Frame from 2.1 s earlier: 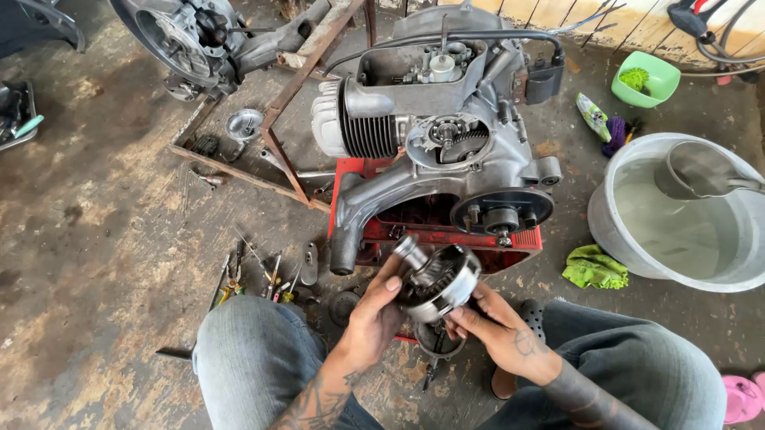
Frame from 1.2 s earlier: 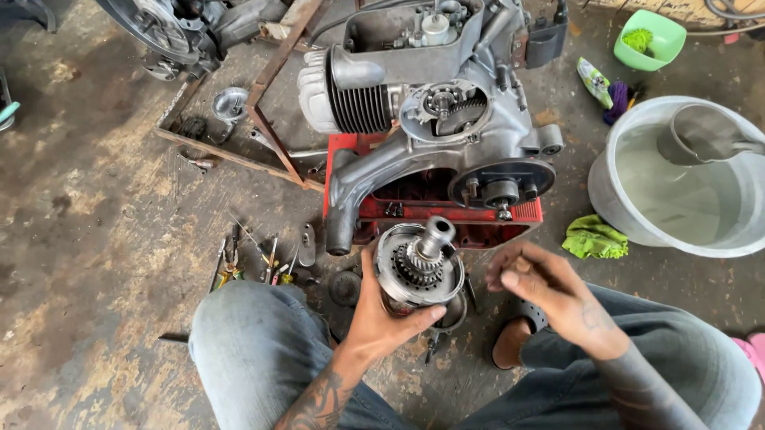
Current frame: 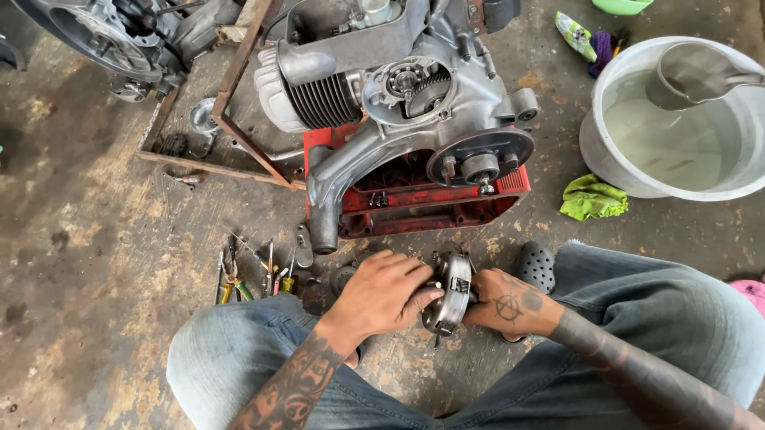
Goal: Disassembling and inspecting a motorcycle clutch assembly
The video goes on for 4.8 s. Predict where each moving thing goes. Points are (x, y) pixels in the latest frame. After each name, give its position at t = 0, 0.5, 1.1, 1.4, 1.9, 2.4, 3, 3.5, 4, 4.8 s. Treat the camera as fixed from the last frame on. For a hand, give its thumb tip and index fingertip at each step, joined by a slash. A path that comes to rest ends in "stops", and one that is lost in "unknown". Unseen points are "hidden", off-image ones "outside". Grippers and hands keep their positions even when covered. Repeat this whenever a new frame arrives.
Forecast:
round metal clutch assembly with gear: (449, 293) (453, 287) (443, 273) (445, 278) (433, 250) (421, 250) (428, 255) (430, 247) (427, 242) (420, 259)
clutch compressor bolt with metal handle: hidden hidden hidden hidden (393, 225) (391, 211) (406, 214) (398, 214) (388, 216) hidden
left hand: (439, 291)/(428, 279) (446, 280)/(425, 275) (434, 246)/(420, 286) (414, 248)/(424, 279) (430, 271)/(421, 229) (409, 263)/(404, 229) (409, 266)/(415, 227) (409, 251)/(414, 223) (411, 249)/(412, 225) (396, 252)/(404, 223)
right hand: (466, 318)/(491, 317) (468, 299)/(485, 298) (473, 258)/(469, 251) (483, 272)/(482, 255) (453, 280)/(461, 280) (426, 298)/(412, 298) (425, 291)/(443, 308) (423, 289)/(436, 303) (423, 281)/(444, 280) (414, 282)/(441, 252)

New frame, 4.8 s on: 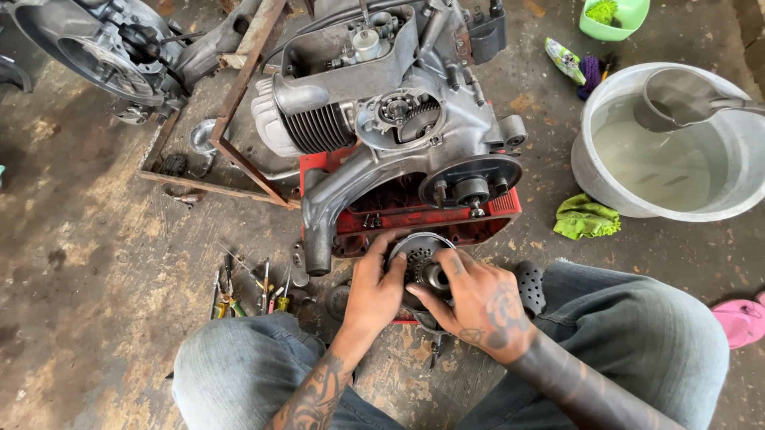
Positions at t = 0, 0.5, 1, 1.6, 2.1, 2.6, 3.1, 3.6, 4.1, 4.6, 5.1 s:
round metal clutch assembly with gear: (422, 265) (438, 267) (442, 280) (438, 279) (443, 307) (439, 311) (433, 277) (433, 283) (441, 292) (432, 288) (433, 296)
long steel sleeve nut: (438, 277) (467, 256) (474, 266) (472, 268) (474, 264) (475, 259) (477, 255) (472, 261) (479, 260) (466, 273) (454, 286)
left hand: (399, 260)/(406, 231) (447, 276)/(426, 234) (456, 292)/(442, 244) (453, 293)/(430, 240) (445, 313)/(436, 264) (428, 307)/(441, 276) (454, 331)/(414, 236) (459, 320)/(415, 241) (450, 322)/(423, 245) (428, 313)/(424, 242) (421, 306)/(423, 257)
right hand: (416, 287)/(442, 258) (441, 249)/(462, 249) (449, 256)/(472, 263) (445, 256)/(472, 260) (454, 280)/(463, 282) (440, 287)/(450, 283) (457, 246)/(470, 253) (453, 252)/(469, 259) (460, 255)/(474, 266) (444, 261)/(458, 263) (435, 269)/(451, 271)

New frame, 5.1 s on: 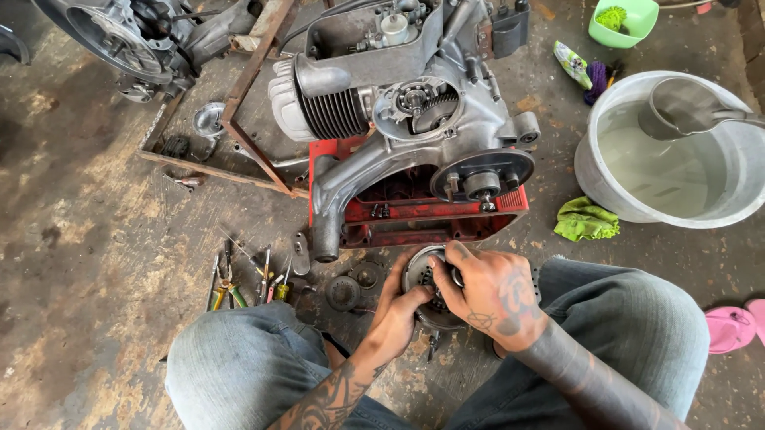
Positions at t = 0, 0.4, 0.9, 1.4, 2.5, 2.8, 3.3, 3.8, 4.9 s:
round metal clutch assembly with gear: (435, 285) (420, 272) (440, 316) (410, 262) (427, 304) (441, 350) (422, 273) (441, 323) (433, 300)
left hand: (422, 296)/(425, 248) (412, 289)/(409, 232) (428, 315)/(451, 279) (412, 285)/(401, 222) (418, 316)/(428, 255) (426, 347)/(446, 304) (423, 294)/(415, 234) (430, 329)/(448, 281) (419, 318)/(427, 254)
right hand: (439, 258)/(455, 261) (437, 248)/(451, 253) (447, 307)/(453, 300) (435, 253)/(450, 264) (444, 303)/(452, 299) (454, 369)/(466, 360) (454, 272)/(462, 282) (460, 334)/(469, 329) (447, 293)/(466, 304)

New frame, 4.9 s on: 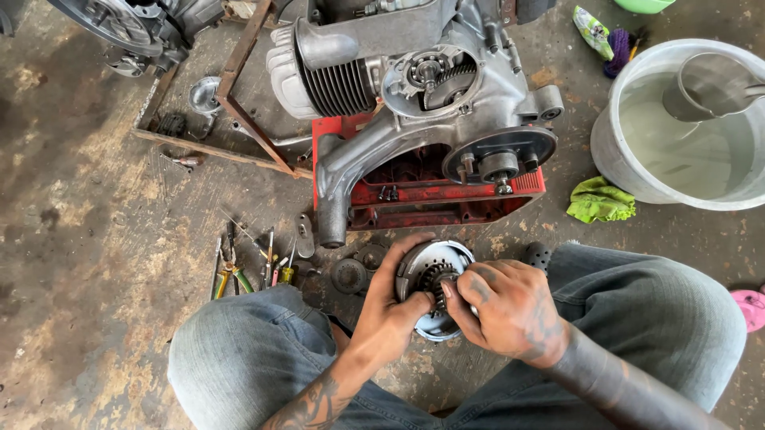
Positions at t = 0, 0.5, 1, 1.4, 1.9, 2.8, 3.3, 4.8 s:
round metal clutch assembly with gear: (435, 288) (453, 327) (435, 279) (459, 333) (433, 267) (434, 258) (449, 308) (422, 288)
left hand: (420, 307)/(428, 239) (444, 339)/(469, 282) (428, 302)/(430, 238) (446, 334)/(470, 287) (433, 292)/(431, 228) (436, 281)/(430, 221) (438, 310)/(451, 261) (404, 285)/(414, 245)
right hand: (450, 281)/(469, 293) (468, 343)/(477, 346) (461, 281)/(476, 293) (473, 354)/(484, 345) (466, 272)/(477, 278) (469, 256)/(473, 262) (468, 320)/(475, 311) (510, 235)/(517, 237)

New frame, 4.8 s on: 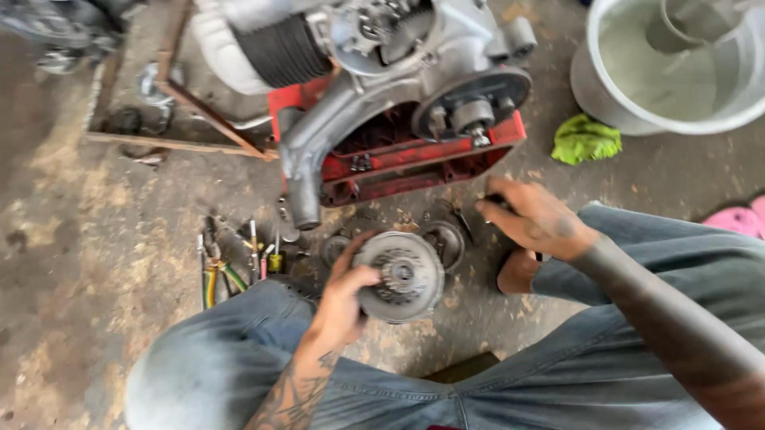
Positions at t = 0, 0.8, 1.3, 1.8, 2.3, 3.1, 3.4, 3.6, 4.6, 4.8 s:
round metal clutch assembly with gear: (398, 276) (354, 271) (406, 265) (420, 267) (427, 273) (442, 256) (451, 253) (461, 237) (489, 229) (484, 227)
long steel sleeve nut: (493, 201) (467, 213) stops
clutch compressor bolt with metal handle: hidden hidden hidden hidden hidden (414, 289) (415, 283) (402, 267) (369, 238) (369, 227)
left hand: (377, 279)/(384, 230) (328, 266)/(341, 260) (386, 258)/(393, 254) (409, 256)/(405, 238) (409, 263)/(413, 240) (417, 259)/(425, 248) (417, 257)/(426, 246) (398, 254)/(408, 247) (367, 246)/(365, 244) (370, 236)/(367, 234)
right hand: (483, 203)/(492, 203) (469, 216)/(469, 206) (436, 260)/(428, 228) (409, 288)/(410, 243) (418, 294)/(414, 248) (453, 245)/(437, 231) (463, 238)/(447, 225) (474, 211)/(453, 223) (503, 205)/(487, 219) (495, 206)/(485, 219)

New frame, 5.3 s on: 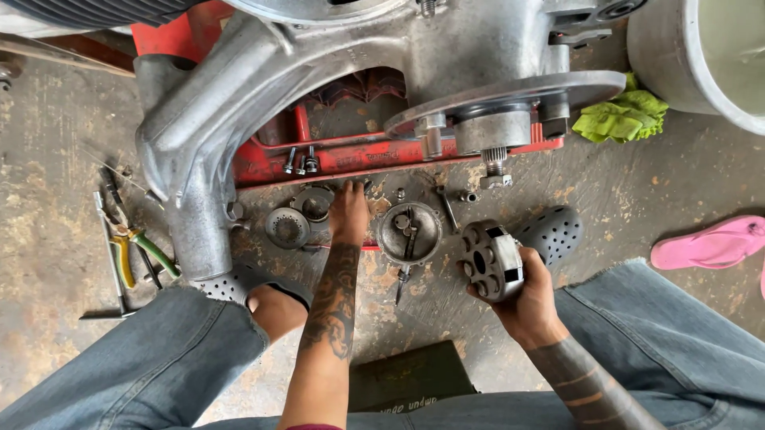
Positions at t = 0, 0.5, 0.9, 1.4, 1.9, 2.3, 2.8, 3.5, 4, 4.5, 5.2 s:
round metal clutch assembly with gear: (491, 260) (487, 291) (476, 414) outside outside outside outside outside (415, 419) (406, 373) (409, 361)
clutch compressor bolt with metal handle: (365, 188) (369, 211) stops
left hand: (363, 197)/(360, 188) (393, 239)/(389, 242) outside/(447, 346) outside/(382, 394) outside/(377, 382) outside/(372, 373) outside/(375, 398) outside/(346, 425) outside/(328, 428) (406, 422)/(349, 365) (405, 408)/(358, 342)
right hand: (511, 238)/(496, 249) (469, 305)/(489, 257) (452, 426)/(498, 393) outside/(434, 401) outside/(433, 376) outside/(432, 368) outside/(446, 384) outside/(442, 348) outside/(433, 334) (422, 402)/(427, 305) (421, 389)/(423, 299)

